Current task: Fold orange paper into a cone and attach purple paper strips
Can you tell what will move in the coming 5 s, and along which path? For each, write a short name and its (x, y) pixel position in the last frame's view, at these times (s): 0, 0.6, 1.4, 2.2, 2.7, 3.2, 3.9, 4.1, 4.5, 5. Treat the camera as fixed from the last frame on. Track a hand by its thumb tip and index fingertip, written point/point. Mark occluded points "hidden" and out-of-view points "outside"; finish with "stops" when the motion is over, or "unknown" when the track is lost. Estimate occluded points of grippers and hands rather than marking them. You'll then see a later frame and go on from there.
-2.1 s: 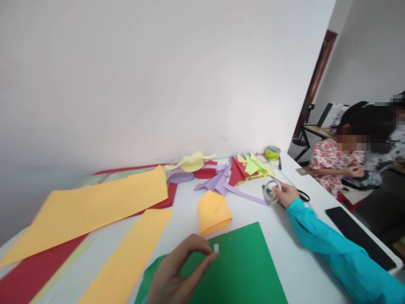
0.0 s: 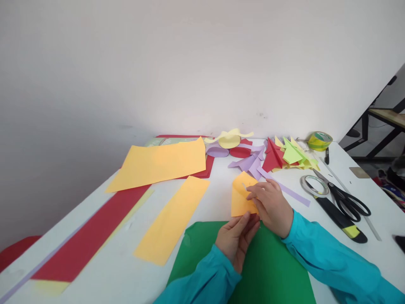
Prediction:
small white tape piece: hidden hidden (270, 168) (254, 193) (244, 217) stops
left hand: (249, 214)/(252, 213) (249, 214)/(247, 221) (241, 215)/(240, 205) (247, 217)/(247, 210) (246, 217)/(247, 212) stops
right hand: (256, 197)/(244, 193) (253, 206)/(241, 201) (267, 181)/(269, 174) (257, 194)/(259, 201) (244, 216)/(251, 227) stops

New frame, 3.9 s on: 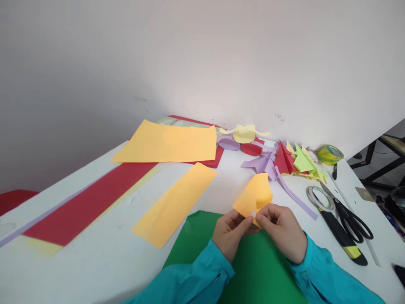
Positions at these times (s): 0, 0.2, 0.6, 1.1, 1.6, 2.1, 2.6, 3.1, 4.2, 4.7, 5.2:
orange paper cone: (254, 198) (254, 198) (254, 197) (253, 197) (251, 199) (252, 196) (254, 199) (248, 190) (259, 202) stops
small white tape piece: (254, 215) (254, 214) (253, 214) (253, 214) hidden hidden hidden (248, 208) hidden hidden hidden
left hand: (256, 216)/(255, 213) (256, 217)/(255, 212) (256, 217)/(255, 211) (255, 217)/(255, 213) (256, 216)/(255, 211) (255, 215)/(255, 212) (255, 216)/(256, 216) (247, 205)/(247, 206) (262, 223)/(263, 219) (262, 223)/(263, 230) (259, 222)/(258, 224)
right hand: (255, 215)/(259, 226) (256, 215)/(260, 226) (255, 214)/(259, 225) (255, 215)/(260, 226) (254, 217)/(259, 228) (255, 217)/(260, 229) (254, 217)/(264, 231) (256, 210)/(271, 228) (256, 212)/(258, 212) (256, 211)/(260, 226) (257, 208)/(262, 219)

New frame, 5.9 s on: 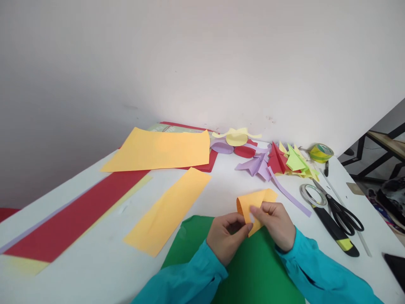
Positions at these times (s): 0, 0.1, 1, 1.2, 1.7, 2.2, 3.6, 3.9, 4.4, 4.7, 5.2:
orange paper cone: (255, 207) (252, 205) (240, 198) (239, 198) (238, 198) (238, 198) (242, 196) stops
small white tape piece: (252, 217) (248, 212) (246, 209) (245, 209) (245, 210) (245, 209) hidden hidden hidden hidden hidden
left hand: (255, 225)/(252, 229) (253, 221)/(250, 223) (248, 218)/(251, 226) (247, 218)/(249, 228) (246, 218)/(249, 228) (247, 218)/(250, 226) (246, 219)/(250, 226) stops
right hand: (251, 206)/(256, 220) (256, 202)/(256, 210) (253, 215)/(248, 214) (253, 216)/(248, 214) (253, 215)/(247, 214) (253, 215)/(247, 214) (253, 214)/(249, 216) (253, 215)/(250, 217) (254, 217)/(252, 226) (254, 215)/(251, 224) (254, 216)/(252, 228)

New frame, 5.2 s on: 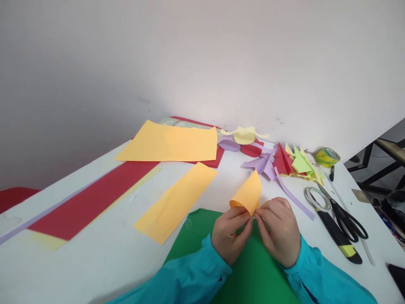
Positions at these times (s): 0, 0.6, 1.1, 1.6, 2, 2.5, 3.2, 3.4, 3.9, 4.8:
orange paper cone: (247, 193) (247, 193) (248, 193) (251, 192) (261, 182) (260, 181) (262, 179) (256, 169) (251, 148) (264, 166)
short purple paper strip: (292, 197) (292, 197) (292, 197) (292, 197) (292, 197) (292, 197) (292, 197) (292, 197) (292, 197) (283, 189)
left hand: (253, 219)/(258, 223) (253, 218)/(259, 222) (253, 218)/(258, 222) (255, 218)/(261, 220) (262, 205)/(268, 208) (260, 204)/(268, 203) (257, 201)/(263, 205) (250, 188)/(254, 190) (246, 168)/(243, 169) (257, 180)/(253, 182)
right hand: (259, 214)/(257, 225) (259, 213)/(256, 222) (259, 214)/(256, 223) (262, 211)/(259, 219) (270, 200)/(266, 205) (267, 200)/(263, 205) (269, 199)/(265, 205) (273, 196)/(271, 201) (263, 190)/(262, 194) (289, 193)/(287, 191)

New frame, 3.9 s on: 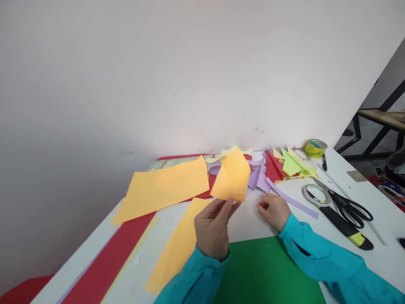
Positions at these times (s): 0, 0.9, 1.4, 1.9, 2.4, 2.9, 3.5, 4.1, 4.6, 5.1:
orange paper cone: (232, 177) (253, 185) (255, 191) (264, 210) (264, 208) (267, 208) stops
short purple paper strip: (291, 200) (282, 194) (284, 198) (282, 217) (266, 216) (267, 221) stops
left hand: (232, 199)/(230, 200) (248, 204)/(246, 205) (249, 207)/(246, 209) (262, 218)/(263, 221) (264, 220)/(269, 220) (266, 222)/(271, 219) (266, 221)/(271, 220) stops
right hand: (261, 205)/(261, 209) (289, 197)/(286, 196) (291, 200)/(292, 202) (276, 211)/(281, 211) (268, 224)/(270, 222) stops

